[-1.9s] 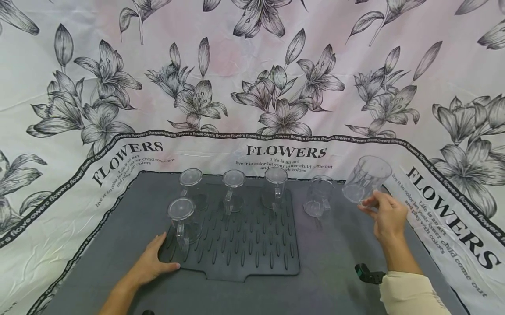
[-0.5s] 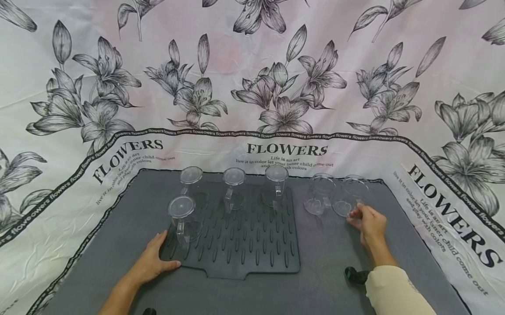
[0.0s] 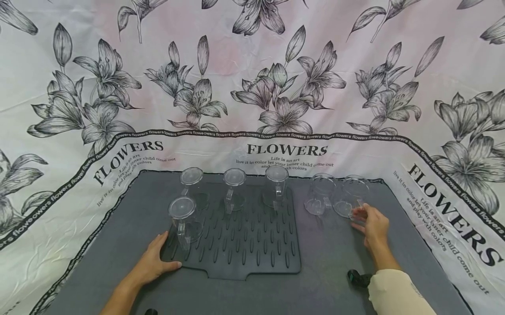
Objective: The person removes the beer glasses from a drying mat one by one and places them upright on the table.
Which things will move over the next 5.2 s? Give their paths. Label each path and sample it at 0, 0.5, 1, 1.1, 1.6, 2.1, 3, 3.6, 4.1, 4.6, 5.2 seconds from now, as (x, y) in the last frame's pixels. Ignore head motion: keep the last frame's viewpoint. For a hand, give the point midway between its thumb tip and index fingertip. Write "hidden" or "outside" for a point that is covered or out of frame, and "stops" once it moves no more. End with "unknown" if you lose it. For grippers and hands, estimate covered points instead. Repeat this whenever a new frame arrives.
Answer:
right hand: (362, 206) (379, 206) (375, 209) (371, 210) (346, 214) (316, 214) (261, 215) (230, 223) (207, 229) (193, 232) (186, 235)

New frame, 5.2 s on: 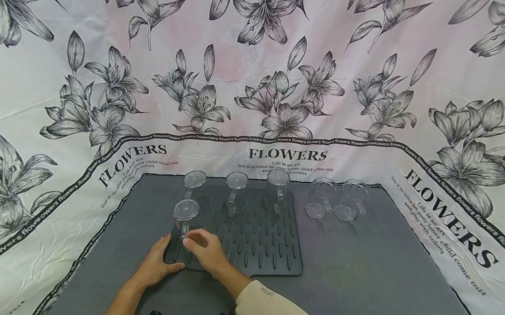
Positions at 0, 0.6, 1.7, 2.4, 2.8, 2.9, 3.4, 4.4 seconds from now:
clear glass beer mug: (189, 220) (189, 221) (195, 221) (216, 218) (234, 220) (239, 220) (262, 217) (302, 202)
right hand: (190, 236) (185, 238) (195, 241) (217, 240) (233, 243) (238, 243) (261, 241) (301, 224)

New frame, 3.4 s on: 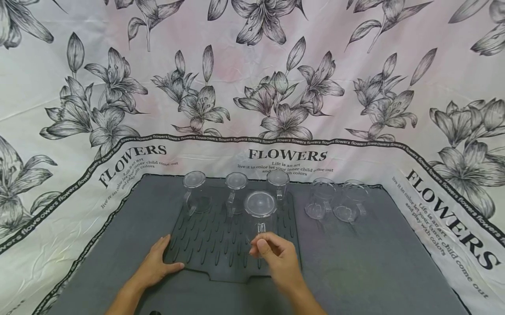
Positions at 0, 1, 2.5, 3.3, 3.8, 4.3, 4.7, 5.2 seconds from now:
clear glass beer mug: (260, 218) (300, 202) (293, 208) (286, 210) (282, 213) (277, 209) (274, 207) (271, 207)
left hand: (182, 248) (182, 249) (202, 204) (258, 196) (261, 204) (255, 205) (256, 208) (260, 218)
right hand: (259, 241) (299, 224) (288, 233) (281, 238) (282, 237) (308, 221) (296, 219) (293, 220)

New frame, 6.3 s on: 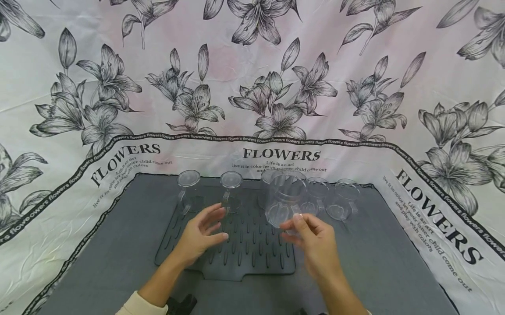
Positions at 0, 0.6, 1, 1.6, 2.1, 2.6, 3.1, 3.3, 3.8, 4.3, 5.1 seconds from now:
clear glass beer mug: (286, 199) (307, 193) (324, 190) (347, 186) (370, 176) (383, 173) (394, 175) (394, 180) (387, 191) (378, 199) (376, 202)
left hand: (228, 219) (198, 219) (182, 223) (174, 232) (174, 242) unknown
right hand: (294, 219) (312, 213) (329, 206) (359, 201) (379, 194) (393, 191) (406, 193) (403, 196) (395, 202) (387, 208) (385, 211)

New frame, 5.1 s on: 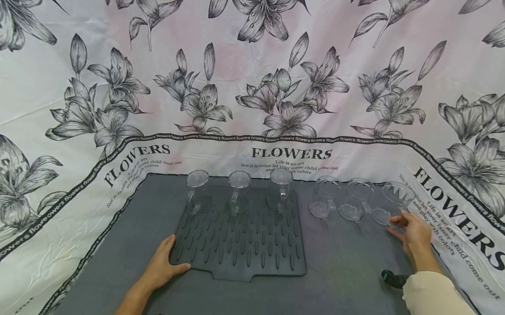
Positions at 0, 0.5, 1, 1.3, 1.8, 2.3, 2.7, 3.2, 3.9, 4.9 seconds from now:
right hand: (401, 212) (417, 211) (430, 201) (434, 199) (433, 196) (413, 199) (394, 203) (363, 206) (330, 199) (301, 194)

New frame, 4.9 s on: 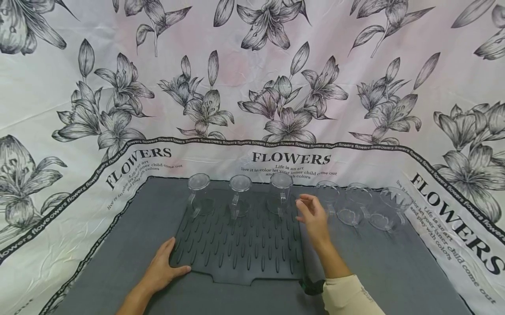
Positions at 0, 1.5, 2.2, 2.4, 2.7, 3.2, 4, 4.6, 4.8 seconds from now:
clear glass beer mug: (281, 193) (281, 192) (283, 193) (284, 192) (288, 193) (293, 196) (312, 198) (316, 189) (309, 198)
right hand: (302, 197) (283, 199) (283, 201) (285, 202) (289, 203) (294, 211) (310, 219) (314, 214) (310, 217)

